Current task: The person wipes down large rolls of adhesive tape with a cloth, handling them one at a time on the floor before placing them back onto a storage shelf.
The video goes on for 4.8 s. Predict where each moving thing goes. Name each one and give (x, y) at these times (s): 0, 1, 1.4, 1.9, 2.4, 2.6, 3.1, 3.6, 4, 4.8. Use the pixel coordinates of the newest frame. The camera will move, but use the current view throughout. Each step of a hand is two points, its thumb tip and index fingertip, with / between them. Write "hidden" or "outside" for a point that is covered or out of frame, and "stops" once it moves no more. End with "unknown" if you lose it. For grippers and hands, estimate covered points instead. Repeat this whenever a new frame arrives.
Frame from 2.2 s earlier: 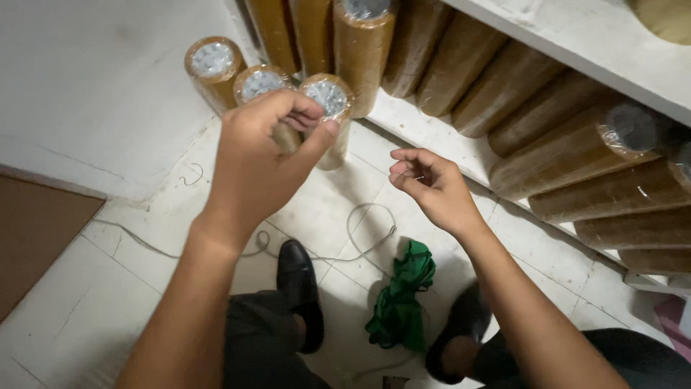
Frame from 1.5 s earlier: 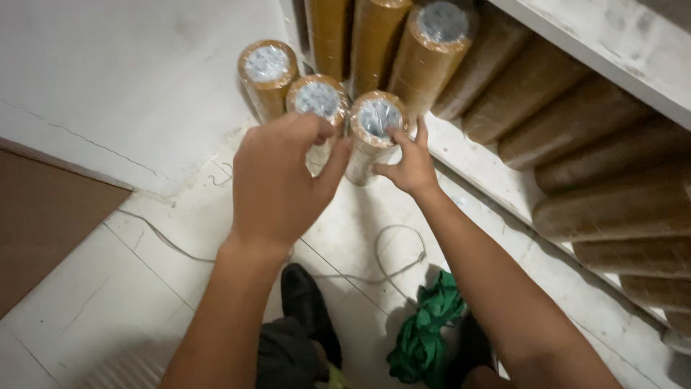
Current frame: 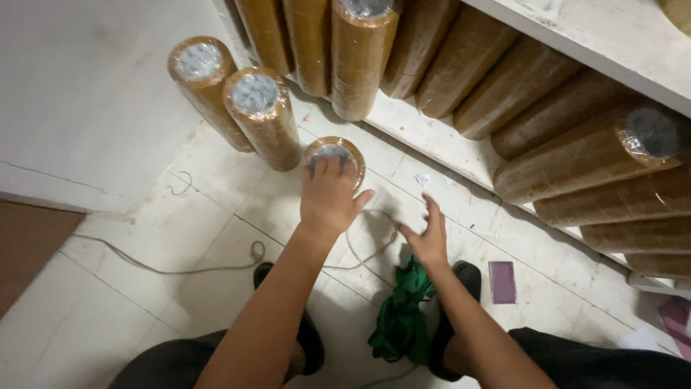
wrapped stack of brown tape rolls: (335, 171) (322, 202) (320, 196) (331, 203) (375, 224) (380, 232) (361, 240) (369, 252) (368, 244) (374, 249)
green cloth: (403, 311) (400, 263) (336, 248) (357, 254) (400, 270) (402, 273) (392, 250) (416, 281) (395, 241) (401, 265)
left hand: (370, 201)/(350, 176) (321, 227)/(310, 212) (324, 238)/(318, 219) (328, 238)/(323, 233) (376, 261)/(370, 244) (372, 271)/(366, 252) (373, 268)/(355, 277) (362, 241)/(340, 267) (367, 265)/(350, 282) (364, 273)/(350, 283)
right hand: (398, 229)/(424, 196) (420, 220)/(424, 188) (337, 199)/(338, 190) (349, 204)/(354, 202) (403, 219)/(409, 211) (402, 225)/(420, 220) (370, 234)/(379, 214) (406, 233)/(413, 230) (360, 236)/(377, 207) (390, 235)/(399, 224)

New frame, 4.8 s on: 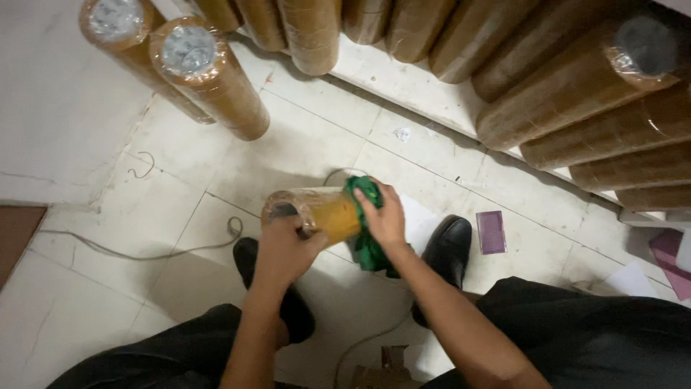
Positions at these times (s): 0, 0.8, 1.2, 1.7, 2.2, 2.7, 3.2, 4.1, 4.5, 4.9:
wrapped stack of brown tape rolls: (318, 215) (301, 190) (310, 199) (334, 220) (340, 218) (341, 230) (332, 237) (345, 216) (368, 228) (357, 223)
green cloth: (368, 229) (378, 180) (377, 172) (382, 229) (393, 221) (392, 249) (350, 230) (378, 235) (411, 243) (392, 238)
left hand: (328, 241)/(313, 253) (308, 196)/(311, 204) (327, 213)/(304, 243) (357, 239)/(337, 251) (347, 225)/(328, 248) (336, 253)/(325, 245) (324, 234)/(300, 225) (364, 242)/(353, 229) (378, 264)/(359, 254) (373, 245)/(344, 244)
right hand: (358, 198)/(369, 185) (348, 154)/(374, 125) (352, 162)/(379, 120) (364, 198)/(381, 183) (383, 182)/(400, 165) (379, 216)/(394, 206) (331, 228)/(348, 202) (364, 205)/(381, 186) (413, 203)/(424, 199) (373, 207)/(390, 186)

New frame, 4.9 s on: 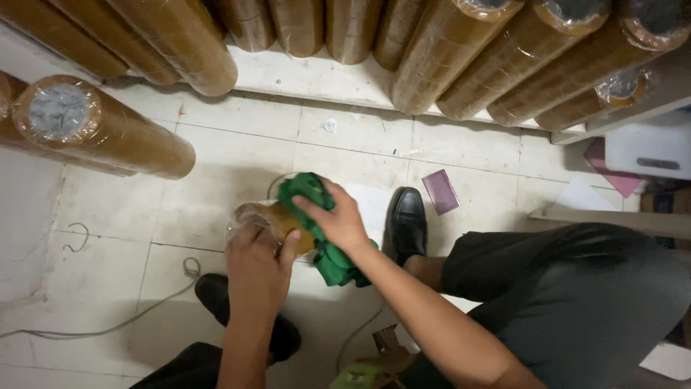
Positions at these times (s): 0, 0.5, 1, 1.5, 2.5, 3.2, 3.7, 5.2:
wrapped stack of brown tape rolls: (281, 226) (301, 227) (283, 227) (275, 211) (350, 197) (364, 204) (377, 217) (375, 192)
green cloth: (322, 229) (361, 242) (325, 215) (330, 231) (390, 231) (409, 211) (420, 250) (412, 215)
left hand: (300, 242)/(277, 250) (310, 240)/(253, 228) (296, 236)/(264, 223) (322, 220)/(298, 229) (385, 211)/(363, 216) (387, 205)/(360, 214) (383, 206)/(351, 229) (397, 216)/(378, 219)
right hand: (291, 206)/(306, 180) (345, 208)/(353, 198) (308, 197)/(312, 176) (311, 197)/(318, 184) (385, 188)/(393, 181) (401, 184)/(415, 171) (414, 215)/(418, 211) (404, 195)/(424, 176)

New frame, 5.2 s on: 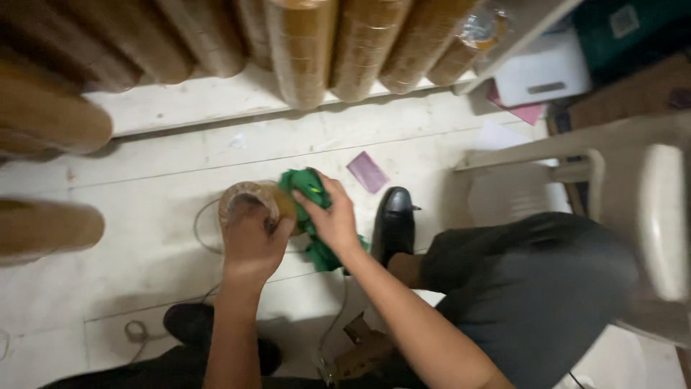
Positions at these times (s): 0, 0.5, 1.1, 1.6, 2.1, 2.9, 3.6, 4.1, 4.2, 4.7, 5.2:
wrapped stack of brown tape rolls: (265, 207) (253, 220) (269, 230) (245, 233) (267, 233) (223, 221) (275, 205) (264, 211) (261, 216) (259, 240) (261, 228)
green cloth: (311, 218) (311, 210) (342, 239) (297, 242) (347, 266) (327, 217) (315, 190) (271, 260) (261, 268) (270, 217) (307, 248)
left hand: (293, 225)/(279, 232) (258, 228)/(237, 232) (263, 221)/(245, 240) (251, 237)/(249, 240) (284, 228)/(264, 246) (175, 235)/(177, 258) (242, 235)/(246, 250) (256, 217)/(232, 195) (231, 208)/(237, 194) (252, 222)/(250, 195) (248, 219)/(240, 196)
right hand: (295, 202)/(312, 176) (289, 186)/(307, 165) (321, 209)/(333, 197) (272, 222)/(285, 197) (338, 218)/(353, 220) (324, 180)/(331, 178) (290, 195)/(301, 159) (265, 281)/(242, 250) (256, 290)/(237, 256) (228, 222)/(233, 166) (275, 213)/(288, 190)

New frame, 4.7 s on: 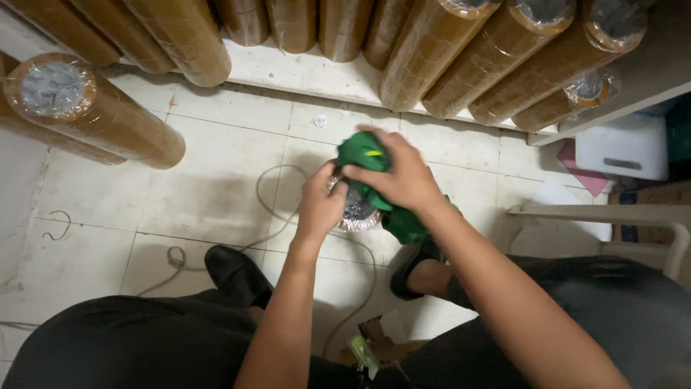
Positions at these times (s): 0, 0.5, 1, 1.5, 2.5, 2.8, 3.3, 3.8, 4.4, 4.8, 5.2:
wrapped stack of brown tape rolls: (354, 205) (353, 197) (355, 194) (349, 169) (346, 177) (352, 182) (346, 185) (343, 175) (344, 167) (343, 173) (347, 166)
green cloth: (380, 186) (391, 228) (404, 211) (391, 207) (385, 206) (401, 202) (387, 198) (389, 204) (378, 212) (383, 213) (374, 214)
left hand: (346, 189)/(352, 165) (342, 186)/(342, 164) (354, 182)/(362, 169) (333, 174)/(325, 153) (338, 156)/(330, 149) (347, 165)/(336, 154) (345, 172)/(342, 150) (335, 170)/(329, 152) (328, 176)/(321, 150) (345, 165)/(357, 139) (332, 168)/(325, 143)
right hand: (347, 177)/(363, 132) (376, 187)/(388, 172) (365, 177)/(375, 160) (372, 173)/(384, 160) (373, 173)/(384, 159) (369, 173)/(383, 152) (361, 169)/(374, 149) (365, 174)/(377, 158) (369, 177)/(382, 166) (366, 177)/(379, 164) (372, 182)/(385, 171)

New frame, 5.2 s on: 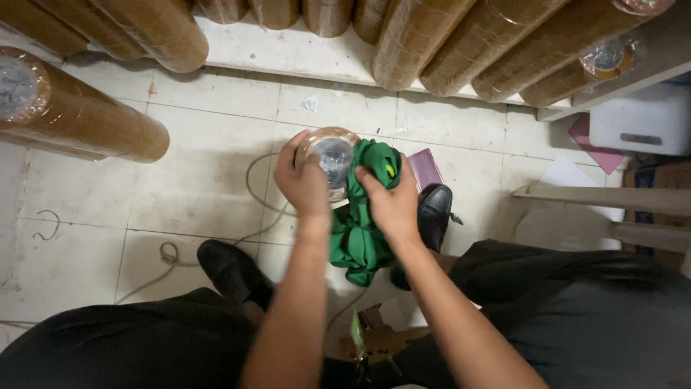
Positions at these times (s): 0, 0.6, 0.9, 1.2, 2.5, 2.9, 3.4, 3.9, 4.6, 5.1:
wrapped stack of brown tape rolls: (330, 162) (328, 172) (331, 168) (329, 174) (330, 182) (332, 180) (310, 168) (345, 177) (338, 197) (341, 193)
green cloth: (363, 213) (364, 216) (369, 216) (370, 220) (351, 233) (373, 236) (391, 240) (411, 239) (402, 240) (390, 237)
left hand: (315, 164)/(306, 136) (325, 159)/(332, 134) (317, 186)/(300, 161) (326, 156)/(333, 123) (322, 169)/(336, 144) (354, 207)/(315, 178) (282, 178)/(255, 194) (239, 176)/(253, 179) (273, 198)/(277, 213) (349, 167)/(325, 145)
right hand: (359, 178)/(373, 165) (354, 178)/(370, 166) (362, 182)/(377, 170) (356, 185)/(371, 171) (354, 199)/(370, 189) (381, 192)/(390, 184) (426, 196)/(410, 196) (463, 175)/(435, 169) (398, 213)/(406, 201) (382, 206)/(390, 196)

